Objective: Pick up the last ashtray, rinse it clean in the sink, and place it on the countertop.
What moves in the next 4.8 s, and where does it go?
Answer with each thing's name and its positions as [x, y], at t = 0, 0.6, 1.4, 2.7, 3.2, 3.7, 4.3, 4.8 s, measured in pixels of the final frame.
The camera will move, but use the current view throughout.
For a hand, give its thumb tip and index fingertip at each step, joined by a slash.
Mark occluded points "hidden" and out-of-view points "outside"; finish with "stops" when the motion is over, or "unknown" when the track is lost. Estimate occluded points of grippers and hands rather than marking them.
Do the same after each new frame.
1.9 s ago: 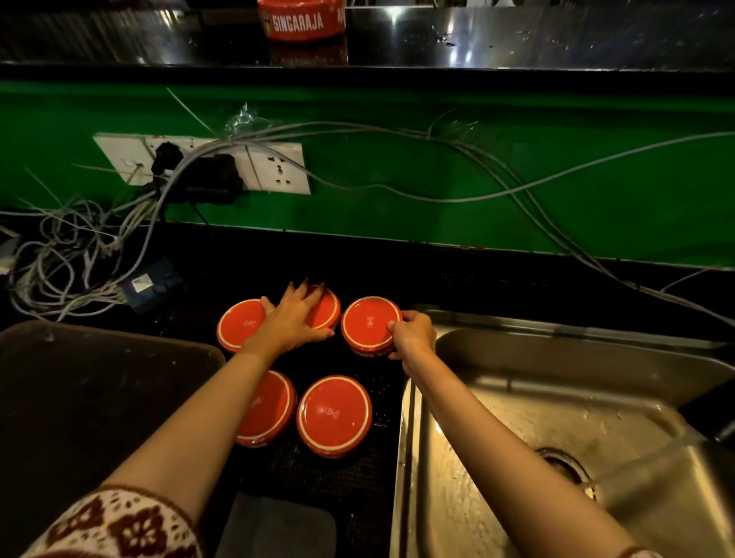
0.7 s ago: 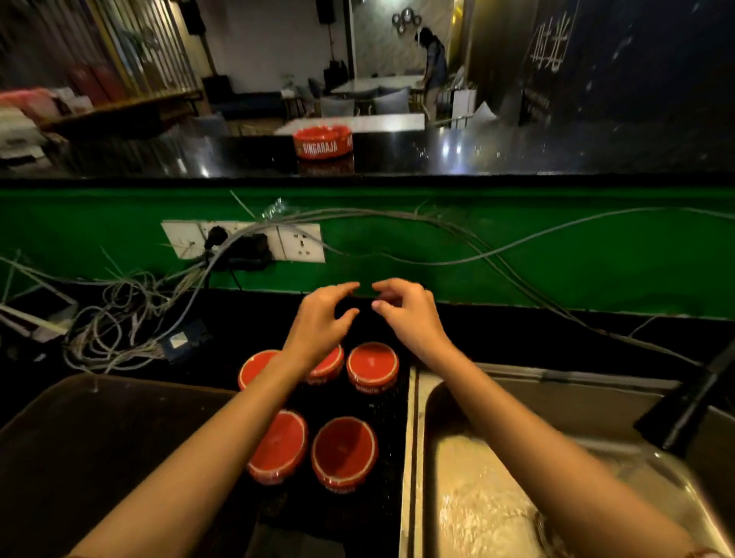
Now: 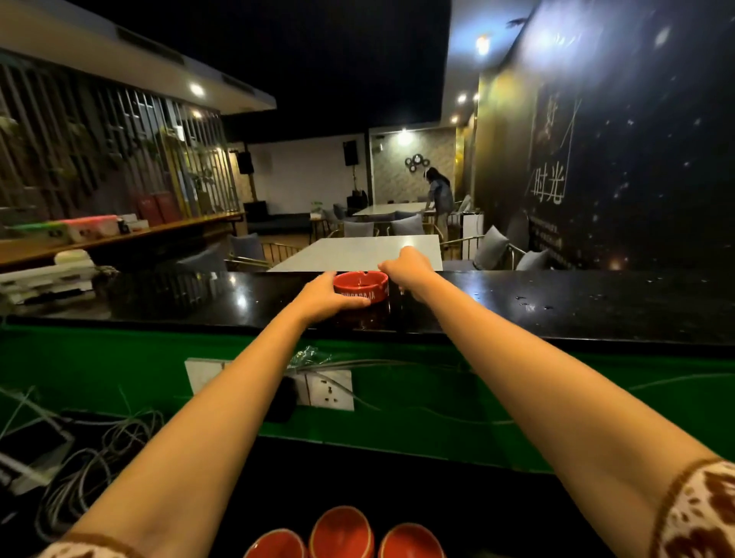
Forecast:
red ceramic ashtray: [361, 286] [361, 281] outside outside outside outside outside outside
left hand: [369, 304]/[347, 280] [376, 300]/[352, 270] outside outside outside outside outside outside
right hand: [380, 264]/[391, 263] [381, 271]/[391, 270] outside outside outside outside outside outside

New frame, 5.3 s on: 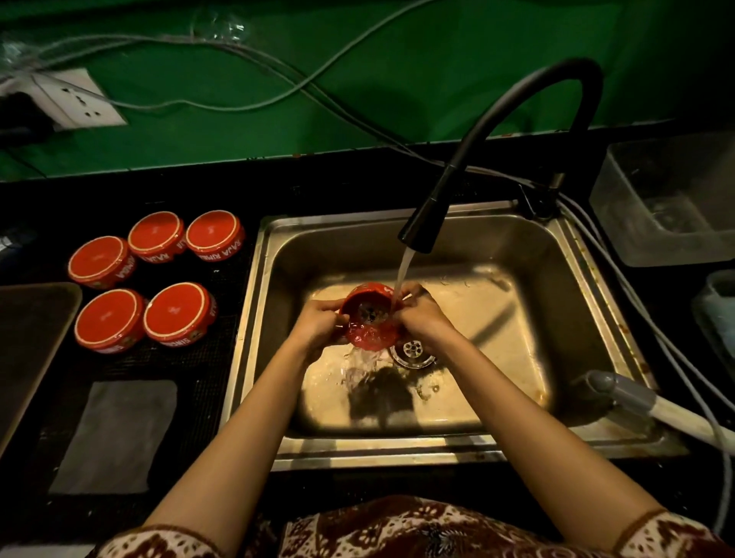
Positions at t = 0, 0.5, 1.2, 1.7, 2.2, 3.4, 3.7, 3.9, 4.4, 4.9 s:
red ceramic ashtray: [371, 316] [410, 321] [379, 313] [388, 319] [388, 305] [382, 316] [373, 317] [376, 320] [412, 315] [407, 311]
left hand: [343, 324]/[354, 309] [390, 333]/[391, 334] [356, 312]/[360, 307] [359, 299]/[371, 319] [369, 324]/[377, 307] [362, 322]/[360, 315] [354, 324]/[355, 303] [359, 329]/[358, 305] [399, 318]/[409, 291] [405, 311]/[404, 284]
right hand: [393, 317]/[392, 300] [420, 296]/[430, 303] [401, 323]/[401, 309] [410, 323]/[405, 297] [418, 320]/[402, 287] [399, 312]/[402, 301] [394, 318]/[398, 303] [399, 321]/[399, 301] [437, 324]/[430, 304] [513, 194]/[523, 181]

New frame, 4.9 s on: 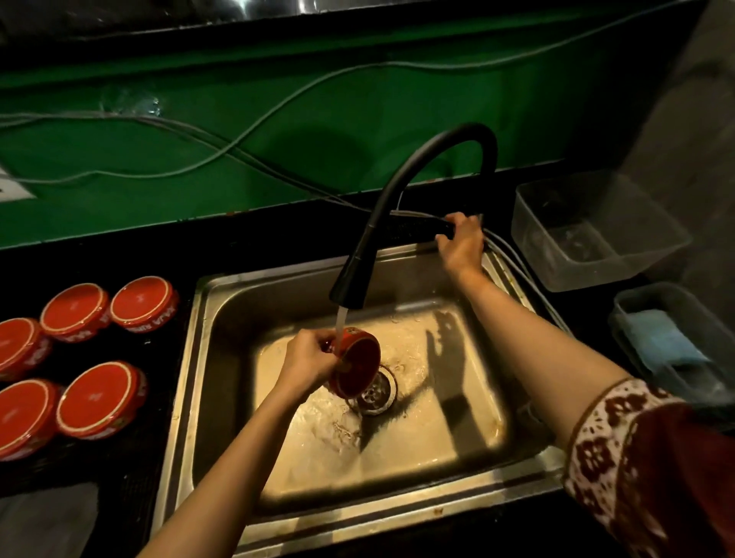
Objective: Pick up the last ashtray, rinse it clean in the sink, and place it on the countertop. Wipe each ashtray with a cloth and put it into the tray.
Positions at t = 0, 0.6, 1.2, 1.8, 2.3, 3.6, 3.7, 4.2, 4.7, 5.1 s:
red ceramic ashtray: [353, 362] [361, 351] [337, 375] [174, 391] [126, 404] [52, 428] [52, 431] [33, 446] [33, 446] [58, 434]
red ceramic ashtray: [101, 399] [101, 399] [101, 399] [101, 399] [106, 380] [90, 355] stops
dark grey cloth: [46, 523] [46, 523] [46, 523] [46, 523] [46, 523] [46, 523] [46, 523] outside outside [57, 441]
black faucet handle: [457, 229] [463, 226] [468, 241] [468, 241] hidden hidden hidden hidden hidden hidden
left hand: [350, 364]/[347, 335] [349, 354]/[355, 328] [329, 378]/[327, 355] [164, 377]/[169, 367] [121, 408]/[108, 353] [86, 447]/[64, 396] [85, 449]/[65, 400] [21, 520]/outside [37, 468]/[37, 446] [94, 444]/[76, 408]
right hand: [441, 235]/[449, 223] [460, 222]/[460, 224] [389, 334]/[387, 343] [206, 372]/[219, 368] [168, 381]/[195, 376] [117, 389]/[155, 379] [118, 391]/[155, 378] [61, 510]/[93, 467] [35, 493]/[49, 481] [66, 436]/[73, 413]

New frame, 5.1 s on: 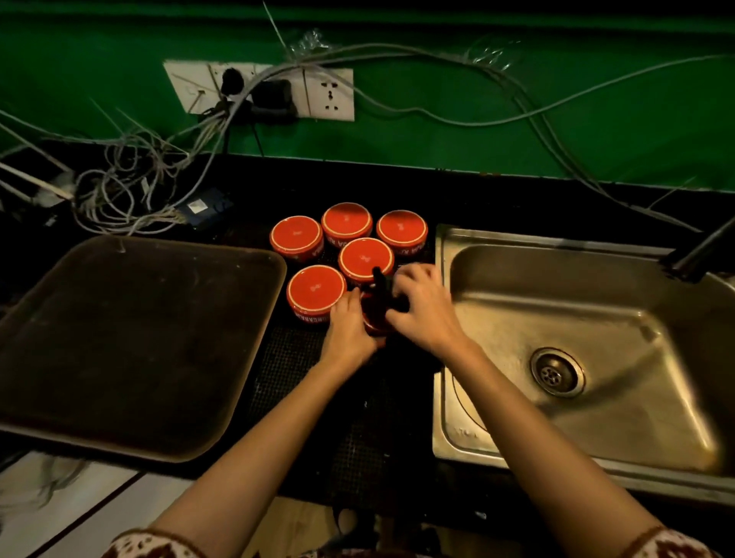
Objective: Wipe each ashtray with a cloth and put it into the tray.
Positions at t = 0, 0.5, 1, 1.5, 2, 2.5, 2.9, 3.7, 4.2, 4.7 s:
red ceramic ashtray: [377, 313] [380, 304] [382, 304] [386, 302] [381, 315] [381, 318] [384, 329] [385, 326] [386, 331] [386, 317]
dark grey cloth: [393, 316] [387, 311] [393, 314] [396, 313] [388, 299] [401, 298] [399, 303] [410, 309] [412, 317] [408, 301]
left hand: [392, 331]/[362, 299] [397, 331]/[353, 279] [398, 330]/[351, 278] [397, 328]/[352, 280] [377, 320]/[349, 292] [376, 316]/[361, 304] [376, 322]/[352, 321] [376, 318]/[361, 318] [389, 334]/[368, 324] [389, 325]/[369, 320]
right hand: [387, 316]/[391, 300] [397, 329]/[388, 311] [402, 334]/[390, 315] [399, 338]/[385, 318] [384, 310]/[356, 291] [404, 306]/[395, 276] [376, 306]/[352, 290] [406, 312]/[408, 286] [404, 326]/[411, 295] [406, 309]/[398, 276]

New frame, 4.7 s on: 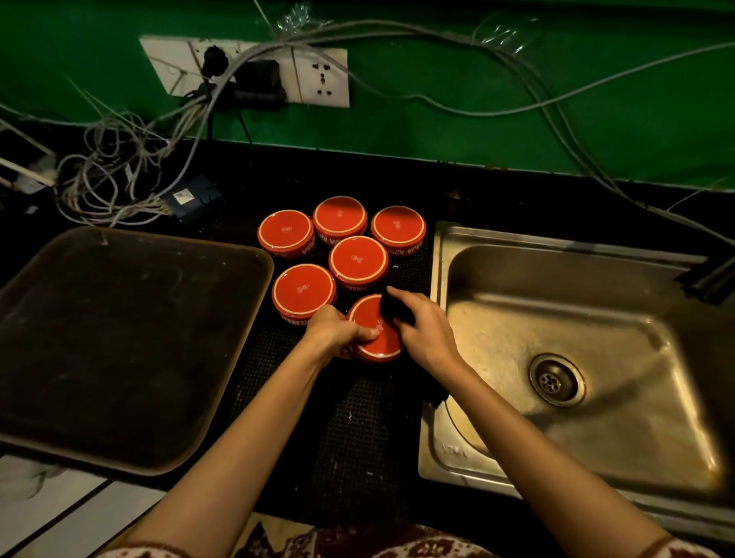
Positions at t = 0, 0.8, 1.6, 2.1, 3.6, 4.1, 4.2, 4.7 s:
dark grey cloth: [399, 313] [398, 324] [380, 315] [392, 343] [397, 305] [394, 310] [402, 319] [427, 352]
left hand: [379, 334]/[358, 327] [365, 332]/[344, 319] [355, 326]/[353, 305] [349, 312]/[358, 316] [378, 336]/[356, 264] [368, 338]/[359, 290] [365, 339]/[357, 291] [348, 338]/[343, 295]
right hand: [398, 318]/[390, 282] [394, 332]/[400, 297] [380, 323]/[365, 291] [371, 360]/[351, 338] [387, 286]/[372, 274] [382, 297]/[367, 284] [390, 295]/[377, 283] [397, 323]/[383, 299]

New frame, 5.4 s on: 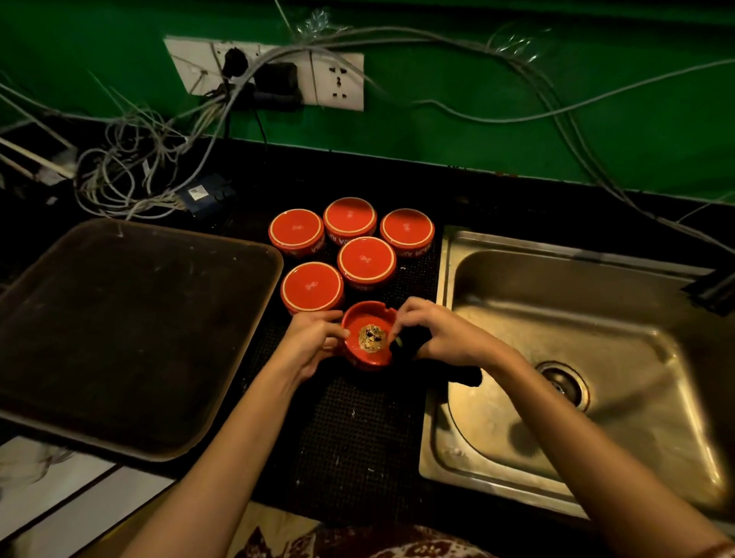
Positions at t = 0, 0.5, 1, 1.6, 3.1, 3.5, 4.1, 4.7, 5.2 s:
dark grey cloth: [420, 351] [370, 327] [370, 350] [380, 341] [378, 322] [379, 341] [380, 347] [382, 339] [380, 335]
left hand: [347, 341]/[346, 319] [341, 337]/[352, 311] [339, 337]/[352, 313] [340, 334]/[353, 313] [353, 324]/[344, 317] [355, 317]/[345, 311] [354, 308]/[356, 296] [351, 309]/[353, 296] [348, 315]/[349, 303]
right hand: [411, 354]/[389, 341] [377, 339]/[367, 312] [378, 347]/[360, 341] [387, 340]/[371, 334] [386, 322]/[381, 302] [381, 340]/[380, 326] [391, 349]/[374, 340] [390, 345]/[371, 335] [379, 330]/[379, 322]

